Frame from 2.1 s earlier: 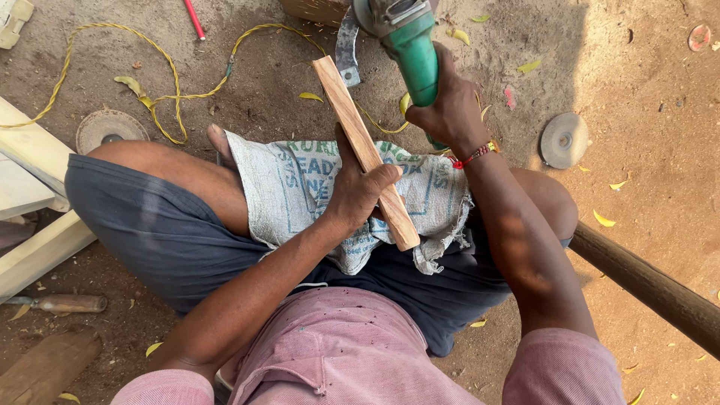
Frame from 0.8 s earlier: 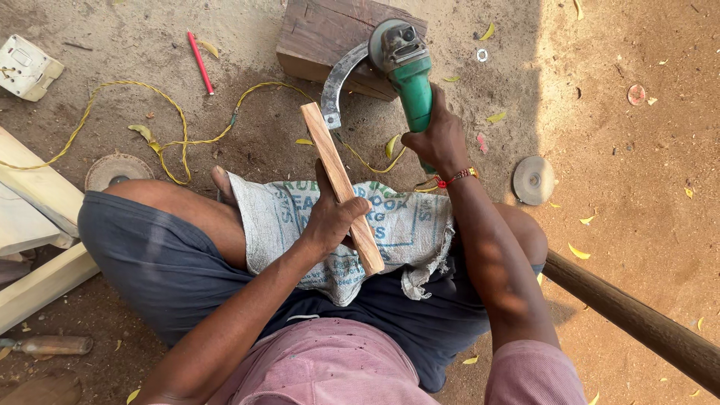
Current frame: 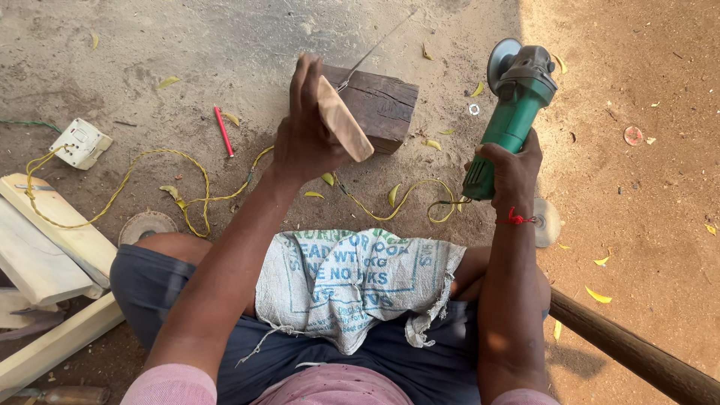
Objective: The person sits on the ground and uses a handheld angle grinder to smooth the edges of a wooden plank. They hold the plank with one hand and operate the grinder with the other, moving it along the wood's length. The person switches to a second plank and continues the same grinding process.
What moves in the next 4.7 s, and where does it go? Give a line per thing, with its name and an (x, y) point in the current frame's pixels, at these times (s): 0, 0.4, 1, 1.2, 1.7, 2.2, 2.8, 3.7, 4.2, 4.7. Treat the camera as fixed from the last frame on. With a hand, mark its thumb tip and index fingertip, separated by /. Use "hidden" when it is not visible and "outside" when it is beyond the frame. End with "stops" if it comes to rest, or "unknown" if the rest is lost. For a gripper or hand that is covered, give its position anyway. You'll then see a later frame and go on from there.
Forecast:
green angle grinder: (513, 118) (464, 113) (417, 100) (405, 109) (375, 147) (401, 73) (547, 110) (585, 125) hidden hidden
reddish wooden plank with curved blade: (340, 116) (244, 94) (233, 105) (234, 102) (237, 101) (245, 108) (289, 62) (334, 109) outside outside
left hand: (367, 149)/(318, 64) (255, 95)/(232, 77) (235, 92)/(210, 83) (236, 92)/(210, 82) (238, 89)/(213, 80) (246, 95)/(224, 83) (300, 36)/outside (349, 92)/(315, 48) (28, 395)/(36, 387) outside
right hand: (481, 147)/(502, 125) (441, 155)/(464, 124) (413, 142)/(433, 96) (402, 157)/(421, 108) (375, 195)/(393, 148) (405, 121)/(417, 74) (514, 145)/(534, 119) (559, 141)/(573, 113) unknown

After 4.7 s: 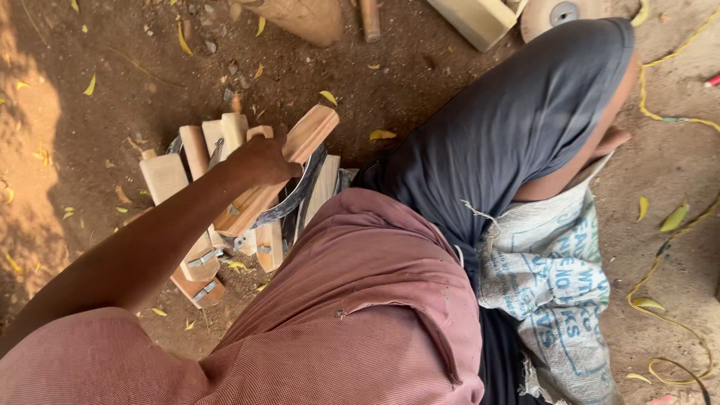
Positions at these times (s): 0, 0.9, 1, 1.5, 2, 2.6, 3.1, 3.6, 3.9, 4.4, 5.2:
reddish wooden plank with curved blade: (277, 171) (325, 162) (330, 162) (330, 162) hidden hidden hidden hidden hidden hidden hidden
pale yellow wooden plank with curved blade: (472, 16) outside outside outside outside outside (704, 263) (699, 263) (701, 263) (702, 262) (696, 258)
left hand: (300, 170)/(281, 130) outside outside outside outside outside/(714, 250) (703, 285)/outside (700, 281)/outside (704, 284)/outside (706, 283)/outside (694, 279)/(711, 238)
right hand: outside outside outside outside outside outside outside outside outside (718, 362)/outside (715, 351)/outside

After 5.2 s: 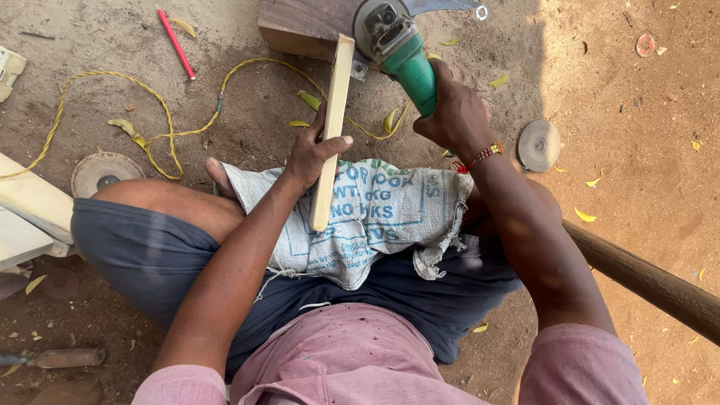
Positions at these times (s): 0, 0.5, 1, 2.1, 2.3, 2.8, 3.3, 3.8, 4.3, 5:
green angle grinder: (408, 62) (416, 59) (410, 48) (411, 71) (416, 69) (426, 56) (423, 52) (424, 52) (402, 49) (410, 42)
right hand: (421, 121)/(432, 62) (419, 114)/(432, 57) (415, 103)/(427, 52) (418, 127)/(432, 75) (419, 126)/(434, 75) (420, 115)/(441, 67) (425, 104)/(444, 59) (420, 99)/(438, 49) (418, 101)/(430, 54) (417, 96)/(432, 53)

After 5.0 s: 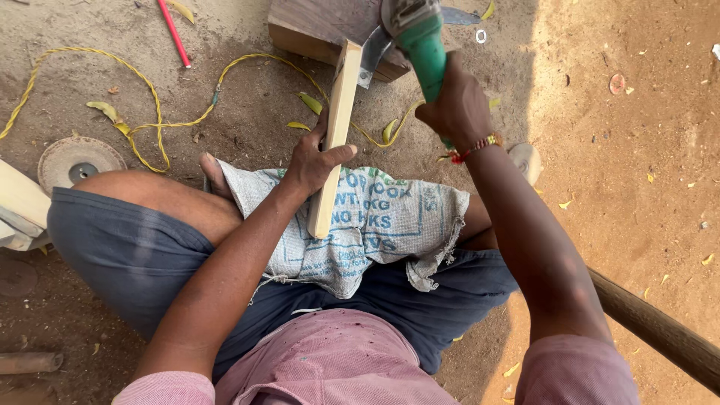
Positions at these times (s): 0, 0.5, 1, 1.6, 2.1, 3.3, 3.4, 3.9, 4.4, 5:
green angle grinder: (425, 54) (422, 70) (418, 59) (422, 70) (419, 60) (401, 33) (393, 33) (398, 14) (358, 21) (383, 33)
pale yellow wooden plank with curved blade: (335, 139) (313, 120) stops
left hand: (351, 152)/(331, 106) (388, 143)/(371, 97) (455, 73)/(443, 85) (455, 75)/(440, 77) (446, 66)/(435, 73) (430, 43)/(424, 47) (425, 38)/(421, 42) (418, 9)/(424, 29) (394, 23)/(400, 23) (421, 55)/(418, 54)
right hand: (426, 107)/(445, 67) (422, 122)/(444, 74) (417, 124)/(440, 84) (422, 129)/(448, 61) (423, 135)/(440, 60) (406, 112)/(425, 32) (403, 108)/(421, 27) (393, 90)/(418, 12) (384, 93)/(396, 20) (396, 115)/(413, 36)

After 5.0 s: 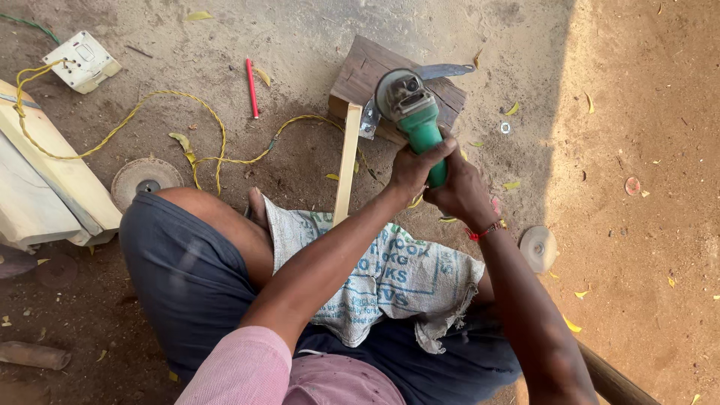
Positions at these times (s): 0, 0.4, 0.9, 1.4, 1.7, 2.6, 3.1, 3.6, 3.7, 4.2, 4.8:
green angle grinder: (421, 127) (480, 162) (512, 162) (479, 150) (435, 140) (462, 147) (439, 147) (444, 145) (434, 144) (441, 148) (435, 146)
pale yellow wooden plank with curved blade: (345, 174) (339, 203) (341, 225) (346, 244) (348, 250) (364, 253) (357, 239) (348, 228) (349, 229) (345, 223) (345, 215)
left hand: (450, 145)/(447, 146) (405, 179)/(382, 169) (369, 215)/(357, 218) (370, 231)/(347, 203) (370, 239)/(337, 205) (386, 259)/(352, 204) (376, 242)/(350, 193) (368, 225)/(358, 188) (368, 225)/(357, 187) (364, 221)/(363, 192) (362, 217)/(361, 187)
right hand: (425, 190)/(444, 132) (458, 199)/(471, 166) (487, 191)/(513, 157) (458, 184)/(502, 134) (431, 183)/(463, 125) (443, 183)/(475, 137) (432, 189)/(459, 139) (432, 184)/(459, 134) (428, 185)/(456, 135) (430, 189)/(459, 139) (427, 191)/(454, 140)

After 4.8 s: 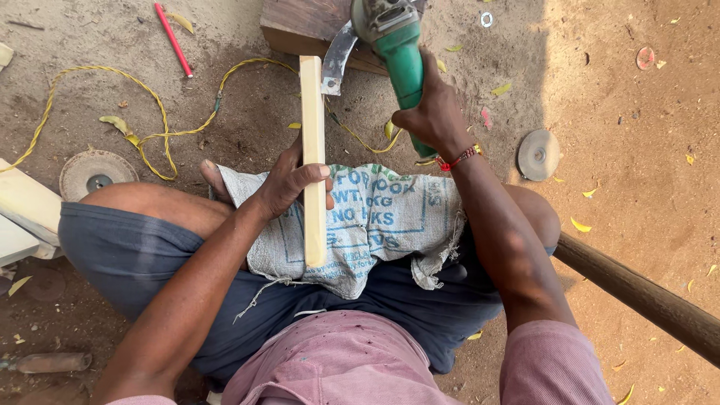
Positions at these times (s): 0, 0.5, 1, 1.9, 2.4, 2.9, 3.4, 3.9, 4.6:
green angle grinder: (401, 58) (396, 66) (388, 81) (397, 77) (394, 81) (439, 67) (415, 56) (396, 51) (461, 53)
pale yellow wooden plank with curved blade: (313, 161) (308, 156) (305, 153) (314, 168) (325, 190) (332, 198) (322, 198) (330, 191) (338, 194)
left hand: (323, 170)/(321, 128) (318, 167)/(318, 131) (316, 164)/(318, 136) (328, 182)/(316, 130) (350, 202)/(312, 142) (356, 216)/(310, 157) (349, 220)/(317, 198) (345, 182)/(336, 170) (358, 193)/(333, 163)
right hand: (399, 116)/(422, 46) (395, 126)/(414, 55) (394, 134)/(409, 62) (397, 132)/(413, 62) (397, 129)/(414, 58) (422, 92)/(447, 41) (414, 105)/(434, 49) (403, 98)/(419, 43) (441, 91)/(461, 54)

